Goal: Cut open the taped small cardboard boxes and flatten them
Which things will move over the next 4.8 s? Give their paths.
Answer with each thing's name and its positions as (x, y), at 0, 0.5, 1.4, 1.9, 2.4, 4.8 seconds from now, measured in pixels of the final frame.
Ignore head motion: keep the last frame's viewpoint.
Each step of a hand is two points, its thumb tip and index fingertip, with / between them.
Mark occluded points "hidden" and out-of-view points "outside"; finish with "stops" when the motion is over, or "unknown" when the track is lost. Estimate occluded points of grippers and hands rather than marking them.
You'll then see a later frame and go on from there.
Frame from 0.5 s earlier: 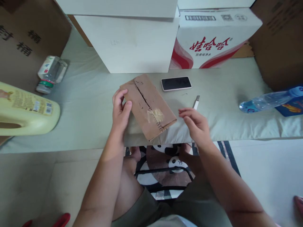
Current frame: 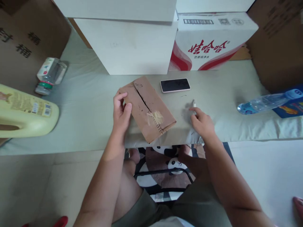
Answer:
small brown cardboard box: (147, 109) (154, 113) (154, 113) (154, 113) (154, 113) (153, 108)
white utility knife: (194, 110) (210, 123) (190, 131) (197, 131) (209, 114) (196, 112)
left hand: (130, 104)/(126, 95) (138, 109)/(133, 99) (141, 109)/(135, 98) (140, 109)/(135, 98) (139, 109)/(134, 97) (119, 107)/(123, 105)
right hand: (191, 117)/(187, 111) (218, 125)/(206, 124) (188, 132)/(179, 132) (194, 132)/(184, 132) (211, 113)/(204, 110) (184, 117)/(177, 116)

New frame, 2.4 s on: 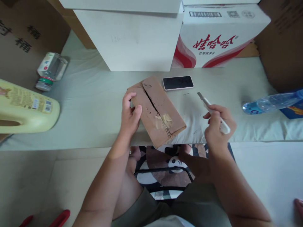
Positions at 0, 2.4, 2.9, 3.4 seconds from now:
small brown cardboard box: (156, 111) (155, 106) (154, 117) (143, 98)
white utility knife: (214, 113) (200, 111) (200, 111) hidden
left hand: (141, 107)/(136, 95) (120, 104)/(124, 102) unknown
right hand: (216, 112)/(209, 109) (188, 116)/(180, 115) (189, 118)/(185, 119) (196, 110)/(193, 108)

